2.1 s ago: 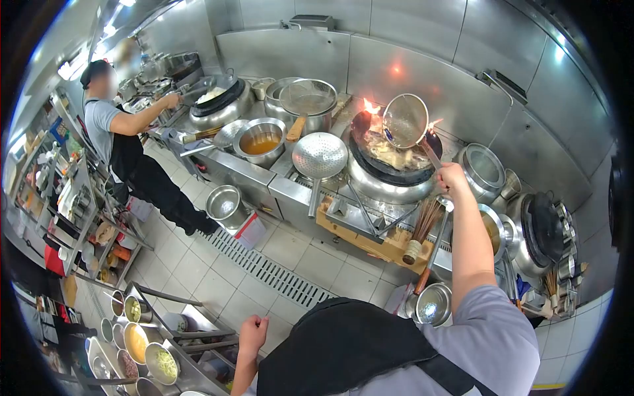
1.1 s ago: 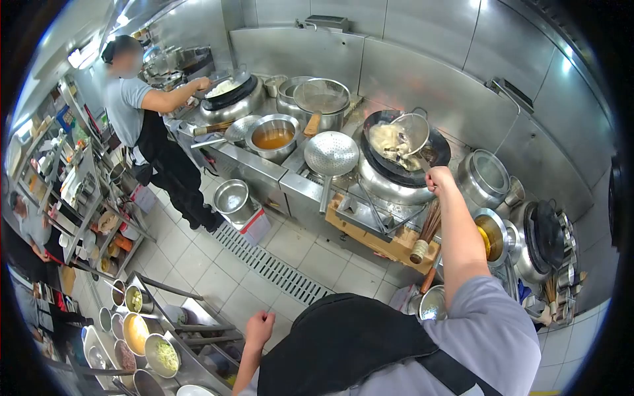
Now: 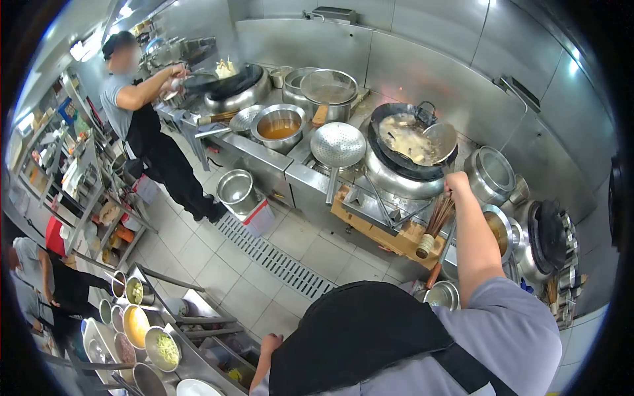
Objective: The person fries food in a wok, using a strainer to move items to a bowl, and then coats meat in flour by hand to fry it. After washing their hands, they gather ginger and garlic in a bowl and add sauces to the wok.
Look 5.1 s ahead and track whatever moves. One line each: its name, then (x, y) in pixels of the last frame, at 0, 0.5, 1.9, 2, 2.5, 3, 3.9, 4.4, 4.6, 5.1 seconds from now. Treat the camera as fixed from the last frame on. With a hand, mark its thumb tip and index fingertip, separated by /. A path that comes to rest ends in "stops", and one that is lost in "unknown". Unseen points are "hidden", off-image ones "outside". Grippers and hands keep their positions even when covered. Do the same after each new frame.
fine mesh strainer with metal handle: (439, 143) (430, 121) (441, 135) (434, 134) (434, 125) (435, 142) (491, 145) (433, 118) (410, 129) (427, 132)
left hand: (280, 336)/(276, 339) (262, 331)/(258, 333) (271, 342)/(265, 346) (270, 346)/(265, 350) (263, 343)/(258, 345) (267, 345)/(264, 346) (261, 339)/(259, 340) (270, 342)/(265, 343) (270, 341)/(265, 342) (267, 360)/(263, 362)
right hand: (447, 178)/(447, 180) (455, 180)/(454, 179) (456, 170)/(457, 171) (451, 173)/(451, 172) (471, 172)/(471, 167) (449, 177)/(450, 179) (492, 191)/(492, 194) (487, 181)/(485, 172) (465, 176)/(461, 170) (469, 174)/(467, 171)

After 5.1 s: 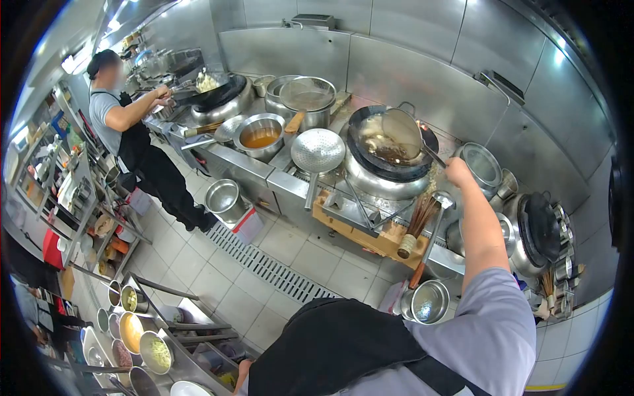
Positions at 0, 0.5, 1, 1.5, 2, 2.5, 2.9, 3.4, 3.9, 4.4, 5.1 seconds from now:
fine mesh strainer with metal handle: (402, 133) (394, 138) (393, 120) (393, 118) (391, 135) (380, 133) (442, 121) (460, 118) (402, 119) (419, 133) (390, 136)
fried eggplant pieces: (381, 145) (381, 145) (381, 145) (381, 145) (381, 145) (381, 145) (381, 145) (381, 145) (381, 145) (381, 145) (353, 113)
left hand: (259, 363)/(255, 365) (255, 351)/(250, 353) (260, 349)/(254, 351) (261, 348)/(255, 351) (263, 360)/(256, 362) (259, 352)/(255, 354) (257, 355)/(255, 359) (266, 336)/(263, 341) (273, 307)/(270, 313) (252, 274)/(249, 278) (250, 279)/(247, 285)
right hand: (448, 172)/(445, 168) (426, 174)/(430, 175) (449, 161)/(450, 158) (444, 162)/(445, 161) (436, 178)/(438, 179) (409, 174)/(411, 176) (460, 171)/(459, 175) (478, 175)/(476, 171) (439, 163)/(437, 157) (451, 173)/(449, 174) (409, 167)/(409, 168)

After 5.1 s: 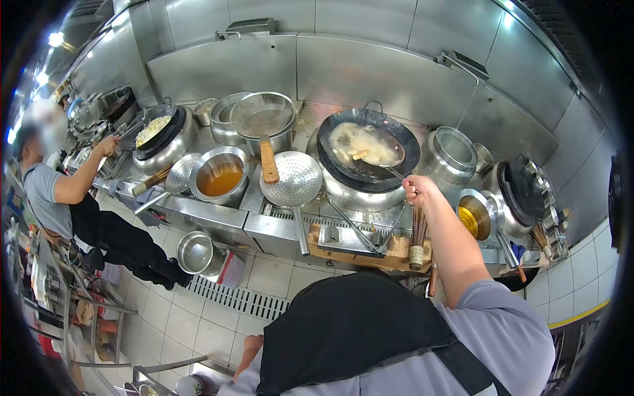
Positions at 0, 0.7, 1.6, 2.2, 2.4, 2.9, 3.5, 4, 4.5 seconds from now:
fine mesh strainer with metal handle: (377, 149) (356, 142) (355, 121) (318, 143) (330, 125) (414, 136) (382, 155) (375, 141) (364, 137)
fried eggplant pieces: (360, 147) (346, 140) (349, 125) (294, 177) (297, 178) stops
left hand: (262, 336)/(261, 342) (261, 339)/(261, 346) (303, 227)/(300, 232) (299, 233)/(294, 234) (298, 233)/(295, 235) (294, 238)/(291, 239) stops
right hand: (405, 180)/(407, 182) (401, 185)/(403, 185) (411, 178)/(408, 175) (383, 198)/(381, 192) (392, 188)/(391, 181) (455, 179)/(454, 176) (430, 185)/(435, 185) (404, 173)/(405, 174) (402, 184)/(404, 185)

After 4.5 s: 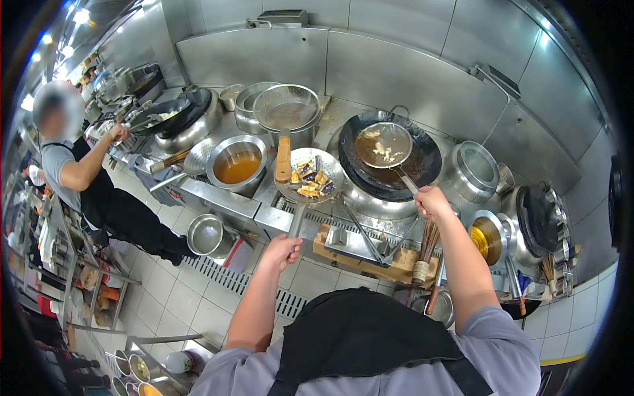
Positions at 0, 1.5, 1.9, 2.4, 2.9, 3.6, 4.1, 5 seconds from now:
fine mesh strainer with metal handle: (384, 145) (468, 138) (424, 139) (385, 152) (480, 143) (319, 91) hidden hidden
left hand: (300, 239)/(297, 239) (295, 234)/(291, 238) (259, 259)/(269, 267) (265, 229)/(279, 232) (253, 162)/(258, 164) (307, 363)/(308, 362) outside outside
right hand: (416, 197)/(419, 199) (479, 204)/(480, 200) (465, 190)/(463, 187) (434, 207)/(435, 203) (479, 207)/(479, 204) (355, 131)/(355, 133) (296, 149)/(294, 146) outside

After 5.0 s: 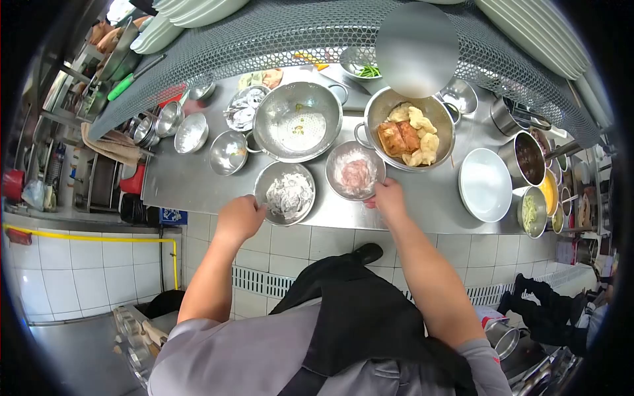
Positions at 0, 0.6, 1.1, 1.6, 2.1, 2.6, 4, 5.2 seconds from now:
small steel bowl of floured meat: (356, 171) (422, 219) (471, 314) outside outside outside outside outside
left hand: (262, 207)/(251, 210) (410, 230)/(418, 217) (460, 302)/(461, 292) outside outside outside outside outside
right hand: (375, 183)/(372, 185) (425, 235)/(419, 235) (454, 309)/(451, 306) outside outside outside outside outside

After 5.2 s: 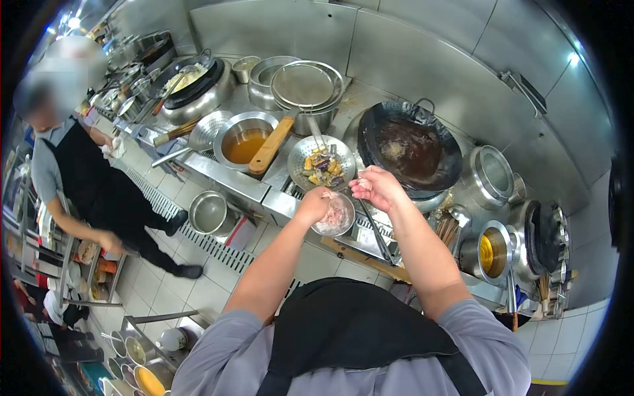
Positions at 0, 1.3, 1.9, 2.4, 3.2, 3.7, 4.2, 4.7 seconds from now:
left hand: (329, 198)/(329, 193) (331, 192)/(330, 189) (340, 198)/(343, 188) (334, 184)/(332, 178) (351, 192)/(348, 179) (326, 210)/(327, 207) (340, 200)/(342, 198) (326, 200)/(329, 202)
right hand: (363, 170)/(362, 172) (349, 184)/(348, 188) (408, 152)/(411, 158) (352, 178)/(353, 185) (387, 174)/(388, 163) (440, 175)/(440, 167) (354, 208)/(352, 197) (363, 187)/(355, 191)

